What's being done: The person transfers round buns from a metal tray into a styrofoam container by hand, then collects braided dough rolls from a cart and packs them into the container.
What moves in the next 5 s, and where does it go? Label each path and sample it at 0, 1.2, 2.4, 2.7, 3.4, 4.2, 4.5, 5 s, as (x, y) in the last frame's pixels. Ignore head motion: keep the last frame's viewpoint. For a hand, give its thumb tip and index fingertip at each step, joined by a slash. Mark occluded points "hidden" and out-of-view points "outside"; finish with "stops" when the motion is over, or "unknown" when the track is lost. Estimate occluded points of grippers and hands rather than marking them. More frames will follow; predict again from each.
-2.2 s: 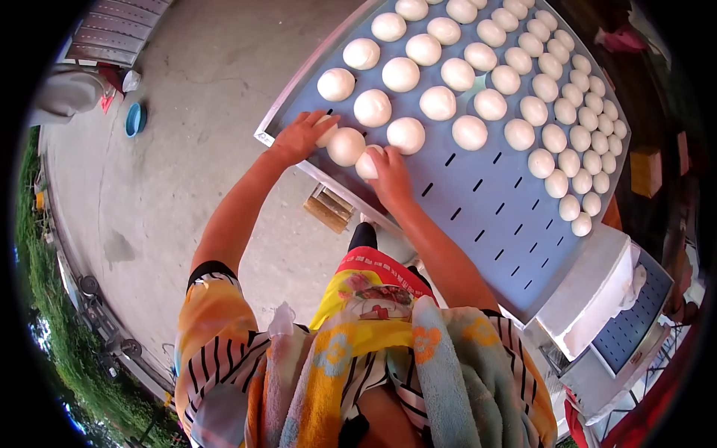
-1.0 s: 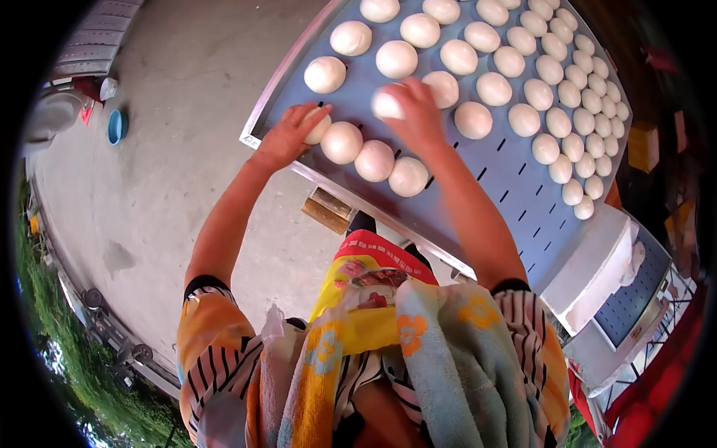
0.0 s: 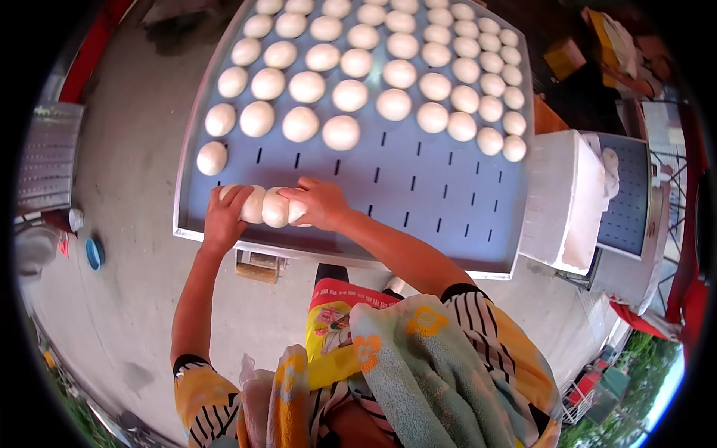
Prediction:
row of round white buns: (269, 206) (577, 247) (555, 248) stops
row of round white buns: (462, 127) (462, 127) (462, 127) (461, 126) (456, 126) (460, 125) (487, 153) (588, 231)
left hand: (244, 221)/(251, 189) (572, 244)/(579, 234) (530, 191)/(533, 167) (405, 124)/(411, 91) (427, 134)/(445, 101) (444, 130)/(454, 107) (470, 159)/(484, 135) (585, 230)/(592, 222)
right hand: (296, 223)/(280, 193) (580, 257)/(582, 239) (563, 198)/(566, 177) (513, 159)/(510, 138) (483, 153)/(481, 127) (479, 141)/(472, 118) (499, 168)/(497, 146) (591, 240)/(595, 225)

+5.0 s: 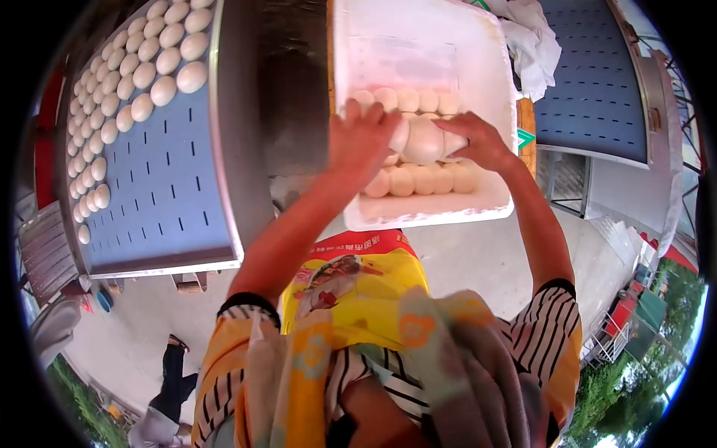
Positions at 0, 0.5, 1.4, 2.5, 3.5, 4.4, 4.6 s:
row of round white buns: (419, 140) (415, 154) stops
row of round white buns: hidden hidden (70, 248) (58, 233) (74, 215) (90, 227) (92, 234)
left hand: (380, 144)/(391, 119) (398, 169)/(398, 143) (165, 213)/(145, 190) (92, 213)/(86, 205) (88, 220)/(79, 200) (93, 234)/(87, 218) (96, 239)/(87, 219)
right hand: (449, 155)/(433, 120) (437, 171)/(428, 148) (276, 129)/(264, 100) (109, 222)/(104, 208) (107, 209)/(96, 193) (106, 231)/(100, 215) (111, 239)/(101, 219)

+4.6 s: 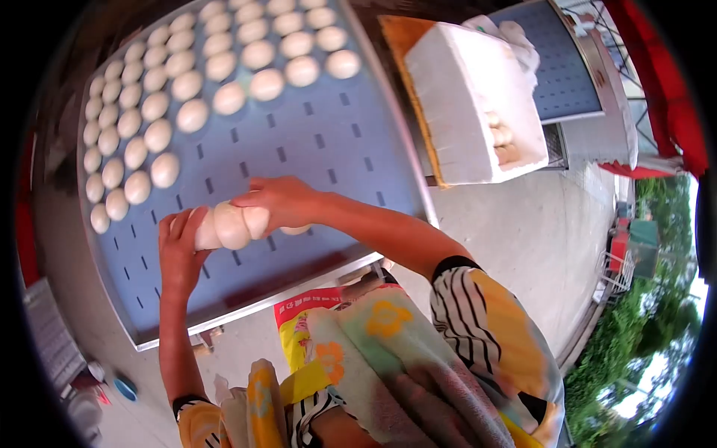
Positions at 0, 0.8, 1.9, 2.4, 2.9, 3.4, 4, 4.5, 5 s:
row of round white buns: (231, 225) (528, 123) (484, 121) stops
row of round white buns: (267, 84) (267, 84) (267, 84) (266, 86) (260, 87) (264, 86) (352, 73) (497, 92) (475, 103)
left hand: (207, 252)/(202, 210) (514, 126)/(521, 110) (484, 95)/(485, 66) (207, 126)/(192, 95) (217, 117)/(205, 91) (241, 111)/(233, 78) (326, 87)/(328, 54) (488, 97)/(486, 84) (477, 119)/(462, 97)
right hand: (262, 237)/(236, 208) (531, 136)/(524, 116) (493, 85)/(488, 69) (337, 84)/(313, 58) (309, 85)/(287, 59) (293, 89)/(267, 67) (378, 80)/(358, 57) (506, 101)/(495, 85) (488, 119)/(478, 100)

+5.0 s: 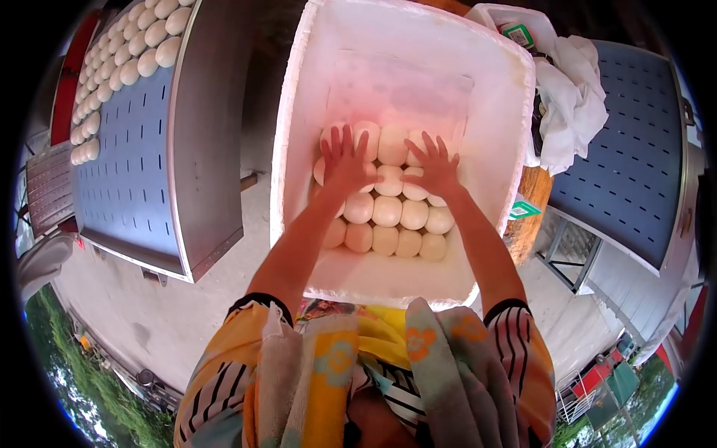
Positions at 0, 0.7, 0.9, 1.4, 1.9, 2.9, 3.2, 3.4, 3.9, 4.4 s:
row of round white buns: hidden hidden (86, 153) (86, 153) (98, 144) (97, 146) (96, 148) (95, 148) (98, 147) (91, 158)
left hand: (379, 175)/(366, 129) (140, 250)/(126, 218) (106, 250)/(99, 228) (75, 194)/(66, 185) (81, 161)/(75, 146) (86, 163)/(79, 148) (85, 163)/(79, 148) (85, 162)/(77, 148) (85, 161)/(79, 148) (81, 169)/(75, 157)
right hand: (401, 182)/(407, 142) (342, 82)/(384, 12) (131, 173)/(127, 118) (88, 184)/(83, 162) (93, 133)/(82, 122) (105, 152)/(96, 144) (100, 158)/(89, 142) (96, 162)/(86, 142) (98, 155)/(90, 139) (87, 168)/(84, 155)

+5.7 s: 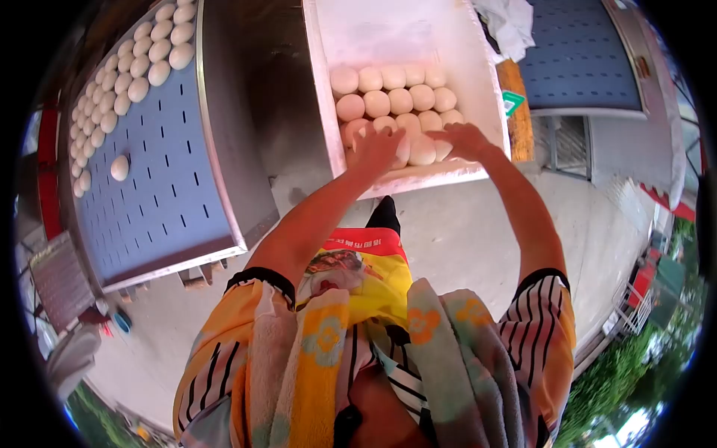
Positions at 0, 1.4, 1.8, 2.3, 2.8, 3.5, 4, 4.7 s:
row of round white buns: (138, 90) (138, 90) (151, 85) (150, 86) (149, 87) (153, 84) (143, 110) (411, 122)
left hand: (395, 157)/(400, 131) (111, 180)/(96, 167) (111, 133)/(102, 117) (114, 121)/(108, 106) (127, 114)/(120, 95) (132, 104)/(129, 89) (116, 130)/(110, 109) (393, 121)/(396, 100)
right hand: (447, 161)/(424, 134) (175, 86)/(159, 64) (187, 68)/(173, 52) (152, 95)/(142, 73) (147, 94)/(137, 79) (145, 92)/(141, 78) (141, 121)/(136, 102) (441, 128)/(423, 102)

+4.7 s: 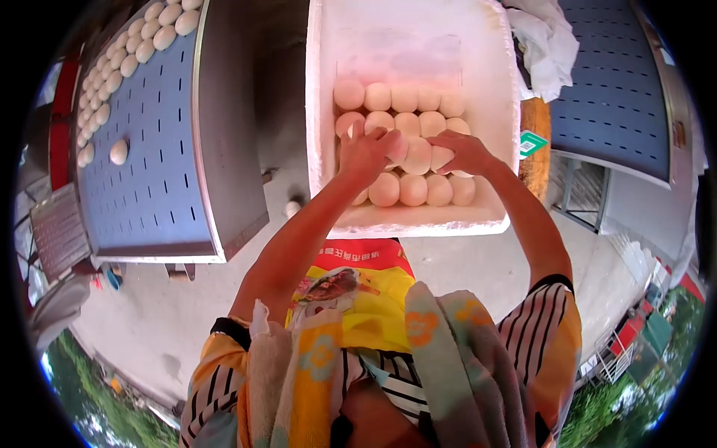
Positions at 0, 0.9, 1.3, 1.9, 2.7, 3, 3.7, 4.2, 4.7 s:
row of round white buns: hidden hidden hidden (58, 174) (81, 141) (85, 135) (74, 141) (113, 157) (107, 160)
left hand: (389, 157)/(395, 135) (382, 189)/(390, 157) (385, 162)/(371, 131) (112, 203)/(104, 190) (85, 146)/(78, 140) (90, 136)/(86, 128) (88, 135)/(83, 124) (144, 155)/(130, 133) (127, 167)/(119, 144)
right hand: (442, 173)/(427, 140) (423, 178)/(422, 138) (394, 179)/(387, 145) (151, 163)/(141, 137) (104, 128)/(96, 113) (102, 124)/(95, 110) (90, 134)/(87, 121) (160, 147)/(152, 123) (165, 147)/(148, 129)

